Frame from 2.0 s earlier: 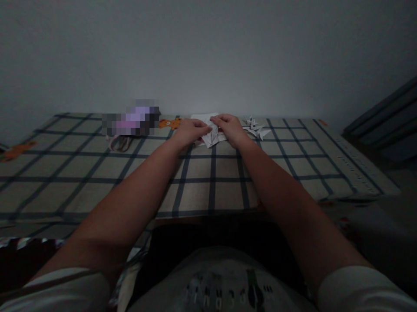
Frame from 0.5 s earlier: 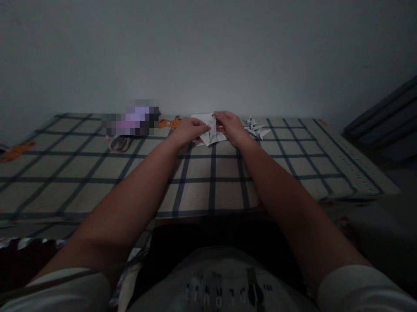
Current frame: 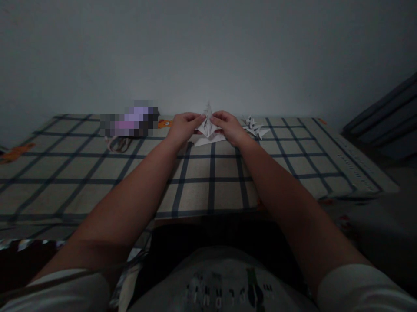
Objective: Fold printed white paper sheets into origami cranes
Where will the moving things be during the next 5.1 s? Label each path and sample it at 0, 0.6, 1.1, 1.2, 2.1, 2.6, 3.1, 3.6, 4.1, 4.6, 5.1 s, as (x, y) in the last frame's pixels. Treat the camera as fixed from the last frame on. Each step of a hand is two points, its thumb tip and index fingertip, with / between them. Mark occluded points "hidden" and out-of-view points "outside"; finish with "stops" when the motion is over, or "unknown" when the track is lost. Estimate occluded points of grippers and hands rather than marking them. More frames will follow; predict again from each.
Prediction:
partly folded white paper crane: (208, 122) (208, 123) (211, 122) (212, 122) (216, 116) (217, 117) (209, 122) (209, 121) (208, 121) (206, 119) (205, 116)
left hand: (207, 117)/(206, 121) (208, 119)/(207, 120) (210, 124)/(207, 112) (209, 123)/(206, 110) (214, 126)/(207, 109) (209, 124)/(207, 108) (206, 120)/(202, 109) (206, 119)/(200, 106) (207, 123)/(201, 106) (206, 120)/(199, 105) (209, 116)/(199, 104)
right hand: (209, 116)/(211, 117) (207, 119)/(210, 121) (208, 117)/(216, 121) (208, 117)/(218, 121) (214, 109)/(223, 117) (213, 110)/(222, 117) (209, 117)/(211, 111) (208, 117)/(213, 124) (208, 118)/(211, 123) (205, 121)/(210, 125) (204, 122)/(209, 127)

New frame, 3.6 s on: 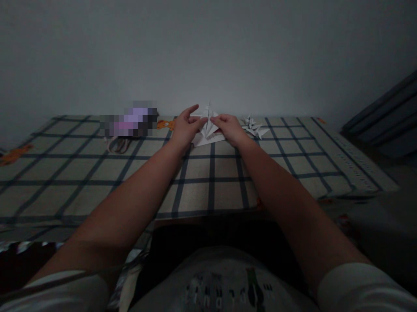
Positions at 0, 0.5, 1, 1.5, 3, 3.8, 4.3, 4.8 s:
partly folded white paper crane: (208, 121) (208, 121) (205, 119) (204, 117) (199, 114) (200, 115) (202, 121) (199, 126)
left hand: (205, 119)/(199, 106) (206, 123)/(200, 106) (205, 120)/(198, 105) (208, 116)/(198, 104) (196, 108)/(191, 110) (199, 111)/(192, 110) (197, 108)/(203, 112) (196, 115)/(201, 116)
right hand: (207, 117)/(212, 124) (207, 118)/(210, 123) (204, 121)/(209, 125) (204, 122)/(208, 127) (206, 120)/(207, 124) (207, 118)/(209, 120) (202, 131)/(205, 128) (203, 132)/(199, 123)

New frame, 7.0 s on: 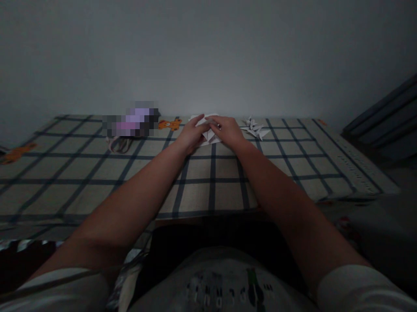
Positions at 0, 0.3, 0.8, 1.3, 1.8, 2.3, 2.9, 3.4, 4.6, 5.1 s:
partly folded white paper crane: (209, 131) (203, 119) (201, 122) (203, 123) (206, 127) (207, 127) (209, 127) (210, 126) (205, 122) (205, 122)
left hand: (211, 126)/(211, 120) (207, 122)/(208, 122) (204, 122)/(205, 118) (206, 124)/(207, 123) (209, 128)/(211, 119) (210, 128)/(211, 116) (210, 130)/(208, 115) (212, 131)/(206, 114) (206, 125)/(197, 111) (206, 126)/(196, 112)
right hand: (210, 125)/(204, 119) (213, 113)/(209, 115) (211, 119)/(206, 118) (209, 124)/(205, 121) (207, 123)/(207, 120) (207, 122)/(208, 121) (207, 121)/(209, 121) (211, 120)/(211, 118) (209, 122)/(210, 119) (209, 125)/(210, 132)

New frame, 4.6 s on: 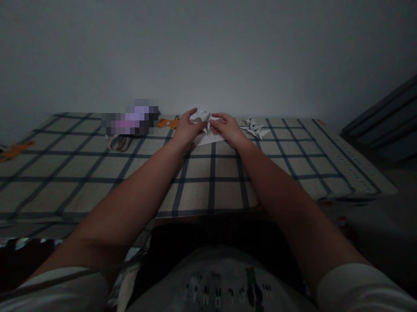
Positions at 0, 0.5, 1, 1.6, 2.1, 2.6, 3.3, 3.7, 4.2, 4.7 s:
partly folded white paper crane: (205, 121) (205, 121) (201, 117) (198, 117) (200, 120) (206, 125) (202, 131) (202, 130) (202, 130) (205, 123)
left hand: (206, 124)/(197, 110) (206, 125)/(196, 111) (205, 124)/(194, 109) (203, 123)/(194, 108) (203, 120)/(191, 108) (211, 132)/(212, 127) (208, 119)/(205, 119) (209, 118)/(205, 118) (206, 114)/(203, 117) (206, 114)/(204, 111)
right hand: (209, 121)/(210, 118) (209, 124)/(210, 131) (206, 124)/(208, 131) (205, 126)/(206, 132) (204, 128)/(206, 134) (208, 120)/(207, 123) (206, 122)/(207, 126) (206, 123)/(206, 127) (205, 124)/(206, 127) (210, 119)/(210, 122)

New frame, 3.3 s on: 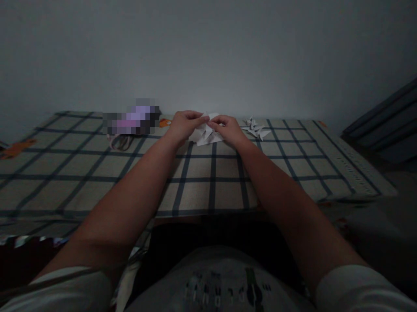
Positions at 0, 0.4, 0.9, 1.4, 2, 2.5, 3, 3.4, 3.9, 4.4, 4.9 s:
partly folded white paper crane: (203, 131) (203, 130) (203, 130) (206, 124) (208, 120) (211, 115) (211, 120) (209, 123) (212, 127) stops
left hand: (209, 119)/(206, 120) (210, 118)/(207, 118) (208, 114)/(205, 117) (207, 115)/(205, 111) (209, 120)/(209, 116) (204, 105)/(209, 116) (212, 115)/(210, 121) (210, 120)/(205, 121) (210, 125)/(207, 125) (211, 120)/(210, 125) (211, 125)/(211, 128)
right hand: (207, 122)/(208, 126) (207, 123)/(208, 127) (206, 124)/(207, 127) (211, 119)/(211, 122) (210, 117)/(208, 118) (212, 112)/(211, 116) (211, 113)/(211, 118) (209, 117)/(210, 121) (212, 116)/(212, 120) stops

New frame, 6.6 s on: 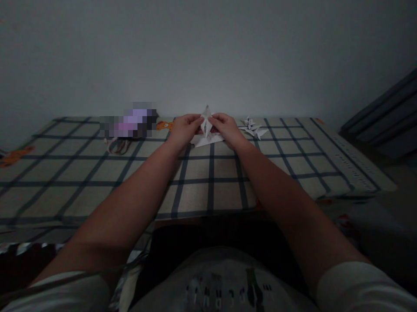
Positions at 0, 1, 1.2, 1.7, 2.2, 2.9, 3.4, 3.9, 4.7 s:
partly folded white paper crane: (207, 123) (212, 122) (212, 121) (216, 118) (212, 122) (205, 132) (204, 135) (198, 130) (207, 121)
left hand: (206, 118)/(208, 121) (210, 124)/(204, 110) (210, 122)/(203, 110) (212, 125)/(204, 108) (205, 120)/(204, 112) (203, 118)/(205, 119) (205, 118)/(205, 119) (197, 107)/(199, 114) (205, 119)/(199, 105)
right hand: (205, 117)/(209, 121) (208, 117)/(211, 118) (209, 113)/(212, 116) (212, 109)/(215, 113) (209, 116)/(212, 118) (205, 120)/(207, 122) (202, 122)/(205, 126) (201, 125)/(203, 125) (208, 115)/(212, 113)

